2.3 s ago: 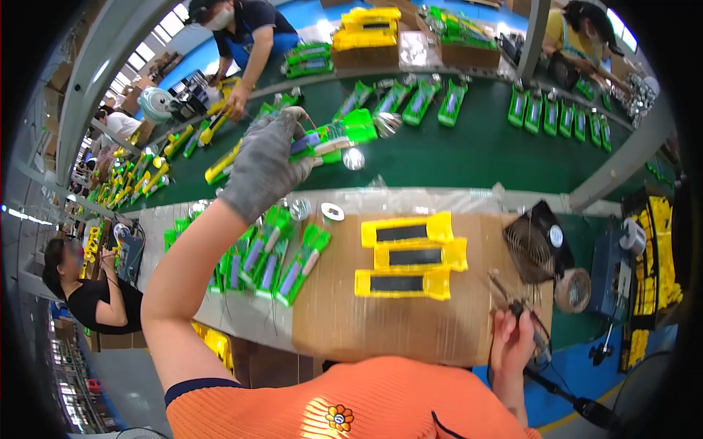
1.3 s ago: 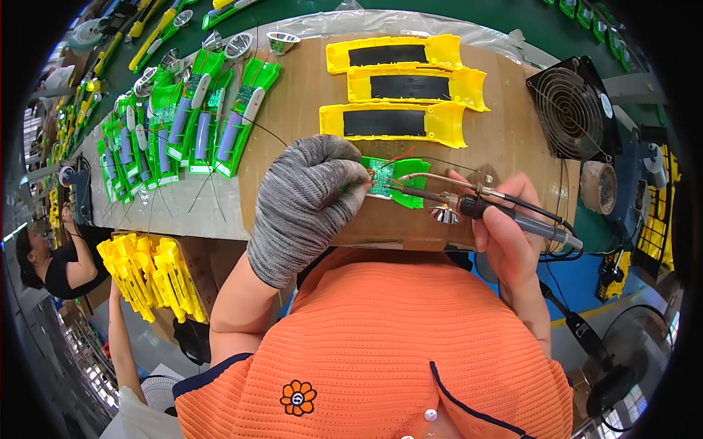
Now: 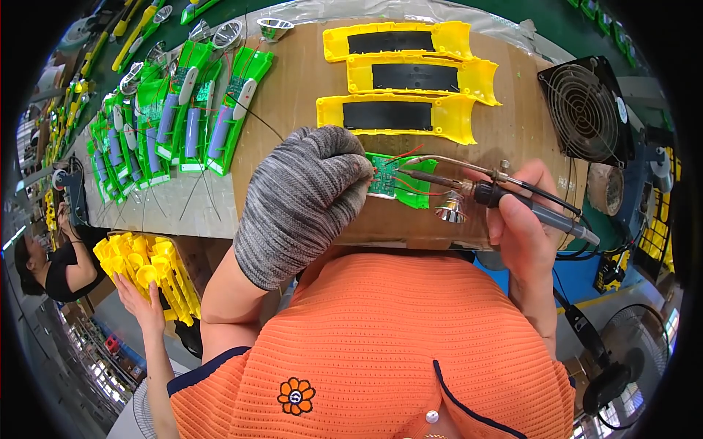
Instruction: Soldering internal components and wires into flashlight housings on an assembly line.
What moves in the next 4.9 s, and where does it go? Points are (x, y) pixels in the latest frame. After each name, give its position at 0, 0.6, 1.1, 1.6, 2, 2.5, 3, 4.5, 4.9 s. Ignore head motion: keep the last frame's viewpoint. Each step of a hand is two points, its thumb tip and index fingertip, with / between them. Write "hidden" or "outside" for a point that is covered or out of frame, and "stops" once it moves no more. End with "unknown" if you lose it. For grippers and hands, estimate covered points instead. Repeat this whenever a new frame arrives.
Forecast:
soldering iron: (492, 195) (539, 180) (503, 145) (505, 176) (491, 174) (492, 172) (522, 179) (534, 189) (523, 187)
yellow flashlight cover with solar panel: (393, 116) (393, 116) (389, 119) (431, 153) (432, 154) (433, 153) (439, 155) stops
left hand: (361, 184)/(365, 170) (382, 177)/(403, 155) (327, 126)/(328, 116) (394, 139)/(402, 131) (399, 142)/(403, 131) (398, 143)/(403, 132) (394, 142)/(402, 131) (431, 158)/(429, 150) (431, 158)/(430, 148)
right hand: (501, 197)/(510, 189) (558, 188)/(553, 184) (514, 151)/(515, 147) (517, 178)/(524, 174) (504, 174)/(510, 172) (501, 175)/(508, 173) (532, 184)/(537, 177) (543, 190)/(549, 187) (532, 189)/(539, 188)

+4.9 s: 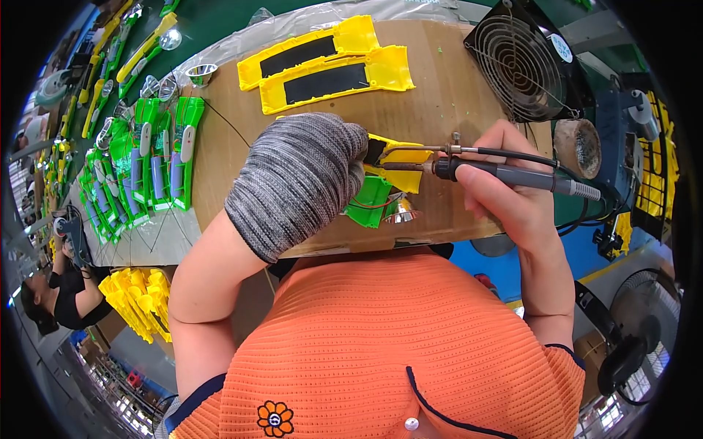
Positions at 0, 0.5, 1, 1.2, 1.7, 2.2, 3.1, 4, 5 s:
soldering iron: (453, 169) (447, 166) (473, 166) (471, 145) (472, 156) (432, 219) (426, 216) (412, 217) (487, 163)
green flashlight housing with battery: (358, 200) (358, 200) (358, 200) (358, 200) (358, 200) (358, 200) (318, 180) (320, 180) (309, 180)
yellow flashlight cover with solar panel: (370, 150) (373, 152) (374, 152) (364, 141) (342, 130) (324, 127) stops
left hand: (354, 161)/(353, 151) (362, 161)/(358, 150) (359, 159)/(353, 150) (350, 149)/(345, 141) (334, 143)/(325, 136) (240, 153)/(240, 135) (299, 193)/(307, 183) (303, 193)/(306, 185) (284, 146)/(286, 117)
right hand: (463, 170)/(475, 166) (459, 168)/(471, 164) (494, 166)/(487, 169) (489, 147)/(483, 150) (491, 157)/(492, 157) (450, 224)/(456, 210) (439, 218)/(449, 209) (417, 224)/(433, 213) (504, 169)/(502, 170)

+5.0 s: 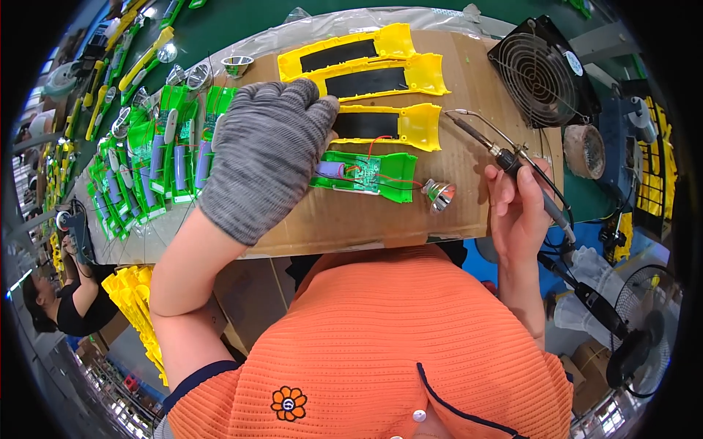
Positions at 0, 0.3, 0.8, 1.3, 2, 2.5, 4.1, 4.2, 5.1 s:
soldering iron: (510, 164) (516, 162) (519, 167) (519, 165) (528, 180) (473, 192) (504, 167) (506, 166) (518, 140)
green flashlight housing with battery: (349, 173) (350, 172) (277, 18) (217, 19) stops
yellow flashlight cover with solar panel: (368, 125) (372, 134) (297, 1) (213, 8) stops
green flashlight housing with battery: hidden hidden outside (176, 4) (342, 156) (355, 165) (361, 162) (361, 162) (363, 174)
left hand: (326, 139)/(330, 111) (321, 142)/(339, 108) (261, 41)/outside (203, 1)/outside (283, 166)/(314, 120) (349, 180)/(355, 165) (352, 172)/(356, 157) (351, 172)/(355, 157) (418, 196)/(439, 180)
right hand: (524, 169)/(523, 170) (529, 168)/(527, 168) (530, 173)/(531, 171) (532, 169)/(530, 173) (542, 184)/(538, 179) (486, 196)/(494, 186) (516, 169)/(519, 168) (519, 168)/(521, 168) (538, 145)/(534, 144)

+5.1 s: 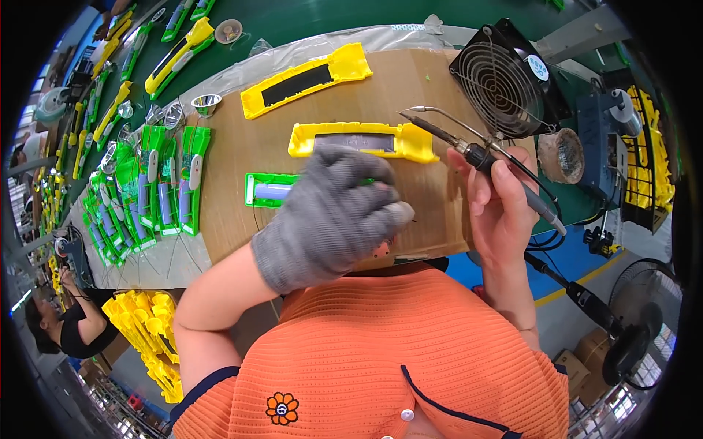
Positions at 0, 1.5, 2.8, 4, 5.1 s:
soldering iron: (481, 158) (431, 181) (472, 179) (474, 194) (480, 188)
yellow flashlight cover with solar panel: (360, 143) (377, 167) (384, 169) stops
left hand: (379, 223)/(397, 208) (333, 165)/(338, 156) (329, 167)/(335, 157) (373, 176)/(368, 170) (374, 175)/(368, 168)
right hand: (502, 162)/(499, 160) (438, 181)/(450, 176) (481, 183)/(488, 173) (487, 197)/(494, 187) (493, 191)/(491, 191)

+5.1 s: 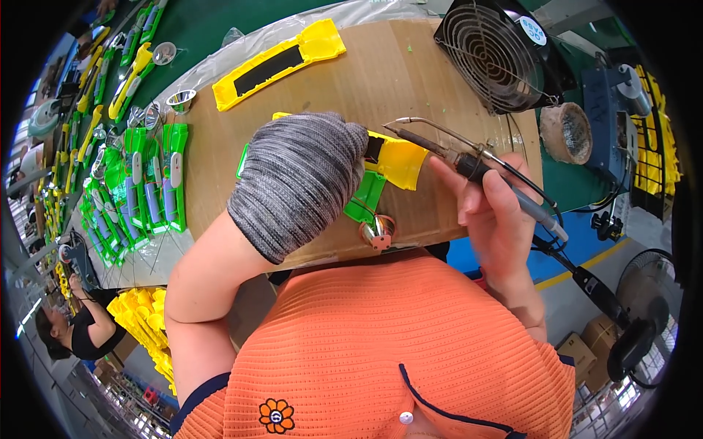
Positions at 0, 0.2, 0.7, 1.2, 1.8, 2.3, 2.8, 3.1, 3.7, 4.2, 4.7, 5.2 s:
soldering iron: (475, 169) (473, 164) (460, 141) (476, 163) (439, 211) (419, 218) (409, 218) (410, 221) (480, 160) (491, 164) stops
yellow flashlight cover with solar panel: (371, 147) (371, 147) (349, 132) (317, 132) (317, 132) (317, 132) (317, 132) (317, 132) (327, 136) (236, 31) (166, 37) (166, 37)
green flashlight housing with battery: (356, 194) (356, 194) (356, 194) (356, 194) (317, 183) (325, 184) (327, 182) (327, 182) (310, 181) (247, 55) (176, 47) (176, 47)
green flashlight housing with battery: hidden hidden hidden hidden hidden hidden hidden hidden hidden (93, 55) (126, 46) (192, 36)
left hand: (357, 158)/(351, 150) (357, 157)/(350, 149) (336, 145)/(327, 139) (243, 225)/(257, 208) (303, 207)/(310, 194) (303, 201)/(306, 186) (303, 199)/(304, 187) (302, 201)/(303, 187) (287, 138)/(304, 111) (230, 82)/(235, 18) (140, 32)/(135, 35) (186, 84)/(184, 40)
right hand: (490, 172)/(488, 172) (489, 167)/(486, 166) (478, 144)/(477, 144) (495, 168)/(493, 166) (452, 215)/(461, 201) (428, 223)/(443, 210) (417, 228)/(433, 214) (420, 226)/(435, 213) (497, 166)/(494, 166) (504, 169)/(501, 168) (502, 168)/(499, 170) (505, 170)/(502, 174)

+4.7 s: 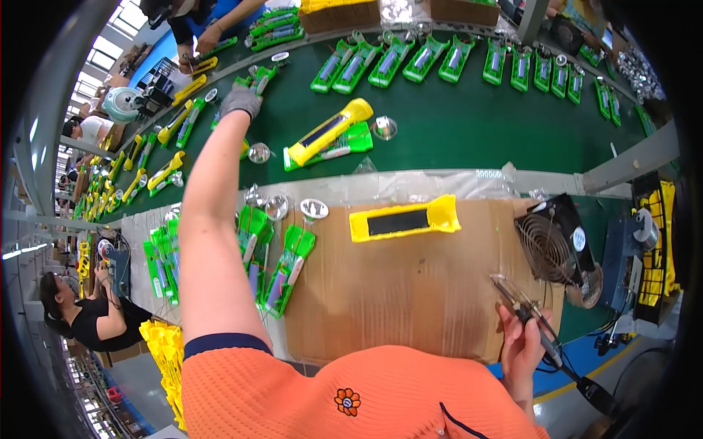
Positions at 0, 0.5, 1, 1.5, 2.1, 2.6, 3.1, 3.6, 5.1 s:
soldering iron: (527, 315) (526, 316) (505, 344) (495, 338) (493, 332) (493, 334) (488, 331) (475, 321) (506, 308)
green flashlight housing with battery: (234, 99) (356, 176) (410, 321) (409, 325) (403, 318) (404, 314) (409, 318) (408, 316) (412, 309)
left hand: (251, 91)/(245, 91) (324, 204)/(337, 166) (392, 311)/(404, 288) (391, 298)/(394, 288) (383, 289)/(378, 280) (380, 296)/(379, 290) (392, 308)/(400, 303) (396, 306)/(398, 298) (398, 305)/(399, 299)
right hand: (533, 319)/(531, 318) (535, 321)/(532, 322) (516, 346)/(518, 337) (508, 340)/(511, 332) (504, 333)/(507, 327) (503, 336)/(510, 330) (499, 337)/(504, 328) (486, 324)/(490, 317) (516, 310)/(519, 305)

